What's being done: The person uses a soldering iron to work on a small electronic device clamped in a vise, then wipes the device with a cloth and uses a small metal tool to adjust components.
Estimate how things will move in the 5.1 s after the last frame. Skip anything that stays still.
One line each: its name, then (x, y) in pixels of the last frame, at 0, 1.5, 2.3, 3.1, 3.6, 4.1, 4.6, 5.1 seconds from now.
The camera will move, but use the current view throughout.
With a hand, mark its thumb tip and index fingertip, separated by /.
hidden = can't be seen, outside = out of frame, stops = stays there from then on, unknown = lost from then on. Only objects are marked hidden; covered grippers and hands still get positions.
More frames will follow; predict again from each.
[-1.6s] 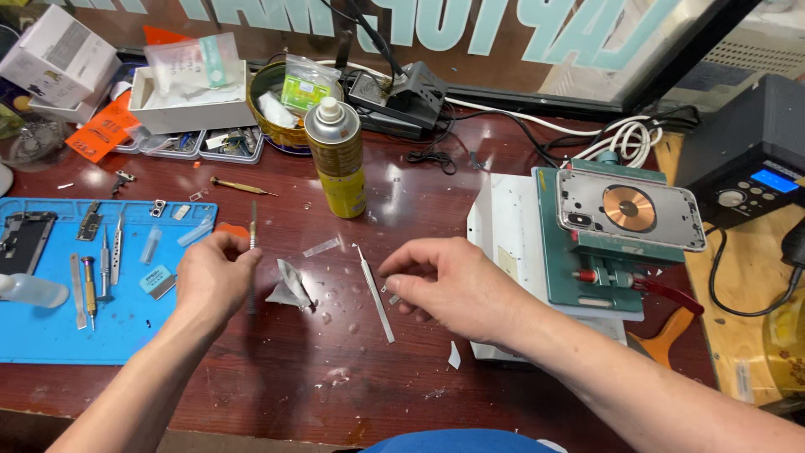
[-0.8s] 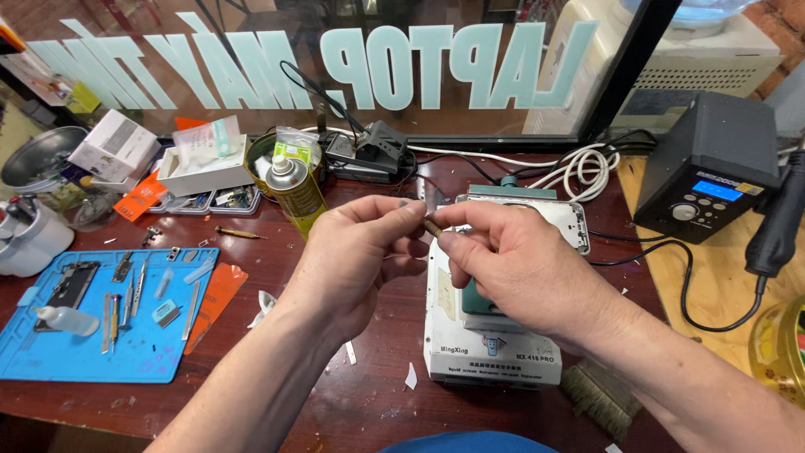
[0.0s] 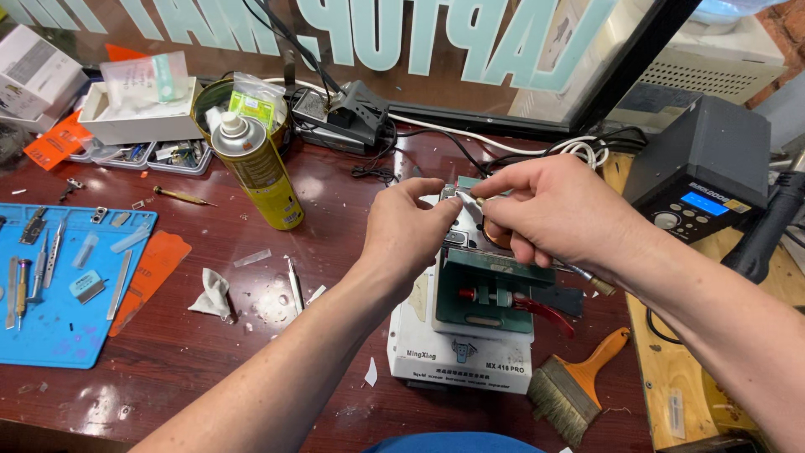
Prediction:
metal craft knife with brass ends: (538, 248) (533, 246) (528, 244) (518, 243) (512, 242) (512, 259) (510, 229) (478, 199)
left hand: (456, 203)/(443, 189) (450, 196)/(454, 192) (448, 197)/(448, 190) (447, 198)/(448, 188) (449, 200)/(450, 189) (449, 199)/(450, 189) (420, 160)/(427, 182) (445, 204)/(443, 202)
right hand: (483, 207)/(467, 196) (464, 210)/(458, 209) (462, 209)/(454, 208) (464, 206)/(459, 207) (457, 208)/(451, 207) (456, 205)/(451, 205) (484, 201)/(482, 197) (471, 200)/(462, 189)

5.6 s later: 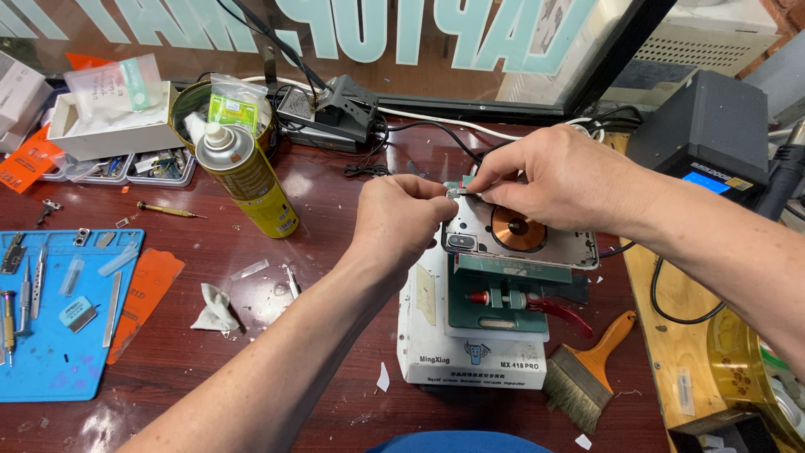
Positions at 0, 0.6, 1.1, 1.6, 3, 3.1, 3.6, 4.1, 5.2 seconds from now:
metal craft knife with brass ends: (484, 195) (503, 195) (490, 201) hidden (633, 220) (635, 225) (604, 220) (630, 210) (647, 275)
left hand: (452, 206)/(447, 202) (444, 184)/(439, 189) (444, 194)/(447, 196) (438, 182)/(428, 185) (394, 196)/(392, 188) (400, 202)/(395, 158) (505, 274)/(435, 185) (493, 268)/(431, 184) (474, 273)/(438, 195)
right hand: (483, 197)/(469, 187) (511, 198)/(502, 189) (488, 204)/(477, 193) (517, 194)/(505, 183) (608, 215)/(603, 198) (614, 222)/(611, 208) (584, 221)/(576, 205) (616, 207)/(605, 184) (600, 283)/(592, 264)

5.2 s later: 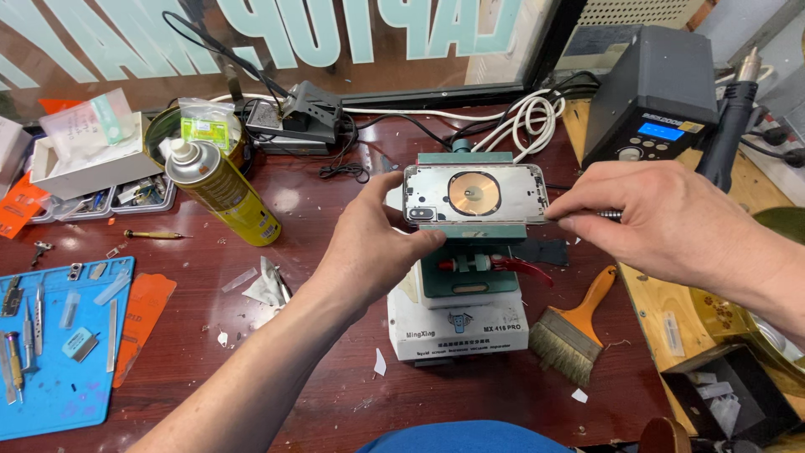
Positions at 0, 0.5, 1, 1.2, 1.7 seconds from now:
metal craft knife with brass ends: (601, 215) (565, 209) (547, 215) (546, 213) (457, 166)
left hand: (440, 238)/(400, 172) (485, 241)/(398, 152) (486, 241)/(401, 154) (484, 241)/(405, 158) (423, 146)/(433, 164)
right hand: (559, 230)/(552, 214) (546, 210)/(549, 212) (531, 217)/(554, 222) (529, 217)/(553, 223) (476, 97)/(469, 98)

